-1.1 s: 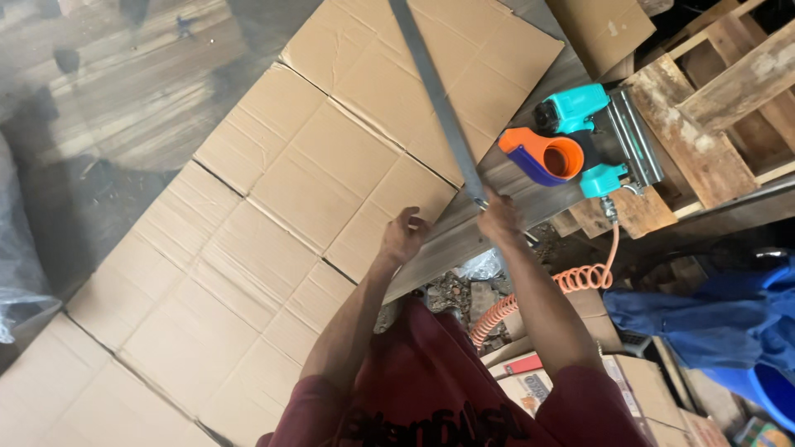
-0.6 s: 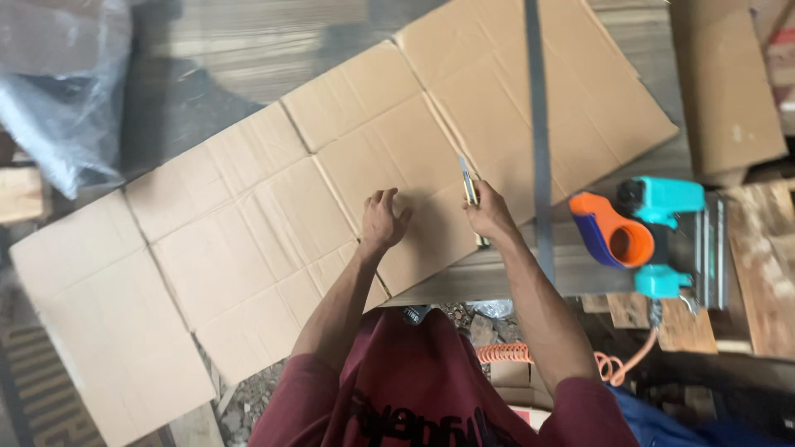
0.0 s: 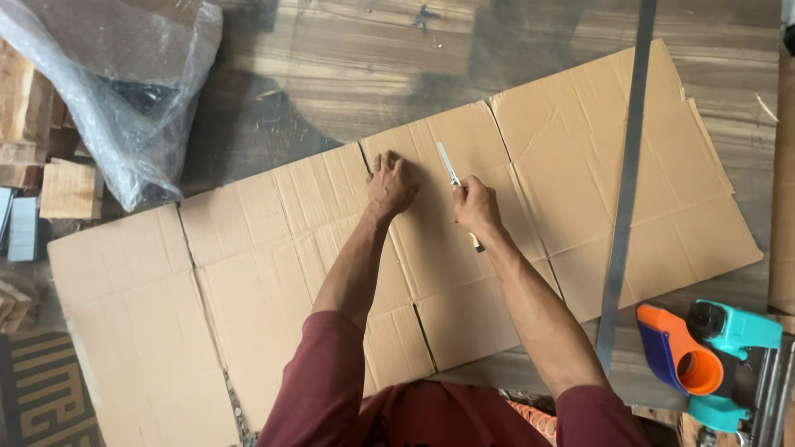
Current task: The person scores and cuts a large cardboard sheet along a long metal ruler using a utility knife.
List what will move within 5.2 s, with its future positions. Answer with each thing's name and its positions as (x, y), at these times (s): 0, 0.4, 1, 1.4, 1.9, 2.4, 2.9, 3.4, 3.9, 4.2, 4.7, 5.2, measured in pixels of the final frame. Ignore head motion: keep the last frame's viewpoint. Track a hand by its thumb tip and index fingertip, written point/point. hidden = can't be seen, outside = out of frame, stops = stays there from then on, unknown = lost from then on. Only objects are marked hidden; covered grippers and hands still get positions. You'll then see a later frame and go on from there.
utility knife: (458, 194) (445, 157) (432, 140) (432, 138) (434, 153) (436, 163) (443, 185) (451, 205) (462, 200) (448, 183) (444, 185) (440, 181)
left hand: (419, 187)/(405, 164) (402, 134)/(402, 125) (414, 113)/(401, 124) (414, 115)/(401, 124) (410, 120)/(400, 133) (408, 121)/(400, 135) (409, 121)/(400, 134) (411, 120)/(400, 133) (427, 140)/(412, 114) (428, 129)/(427, 119) (428, 150)/(423, 116) (429, 140)/(421, 121)
right hand: (457, 190)/(456, 192) (440, 150)/(444, 153) (430, 142)/(436, 146) (429, 144)/(436, 148) (431, 159)/(440, 164) (438, 172)/(444, 173) (444, 194)/(451, 196) (447, 216)/(456, 217) (463, 199)/(462, 213) (448, 188)/(447, 196) (440, 190)/(443, 195) (436, 189)/(440, 191)

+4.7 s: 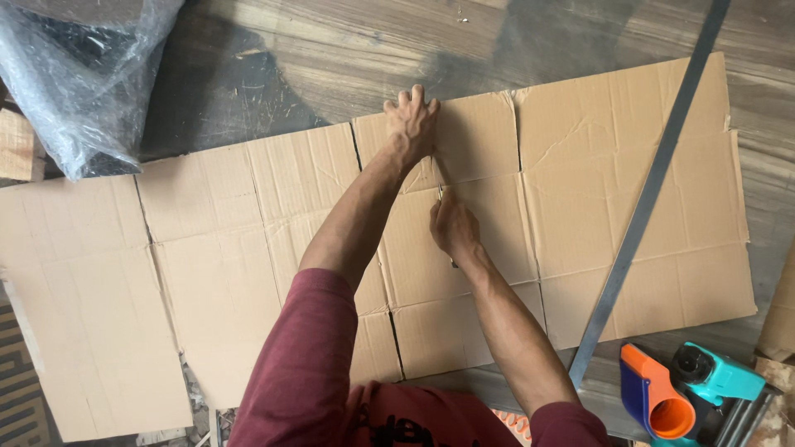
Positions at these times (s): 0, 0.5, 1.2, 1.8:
utility knife: (443, 196) (440, 189) (444, 215) (446, 241)
left hand: (431, 149)/(431, 109) (433, 141)/(427, 116) (437, 148)/(426, 121) (433, 169)/(437, 147)
right hand: (438, 203)/(441, 206) (435, 199)/(438, 200) (445, 228)/(449, 230) (440, 247)/(445, 251)

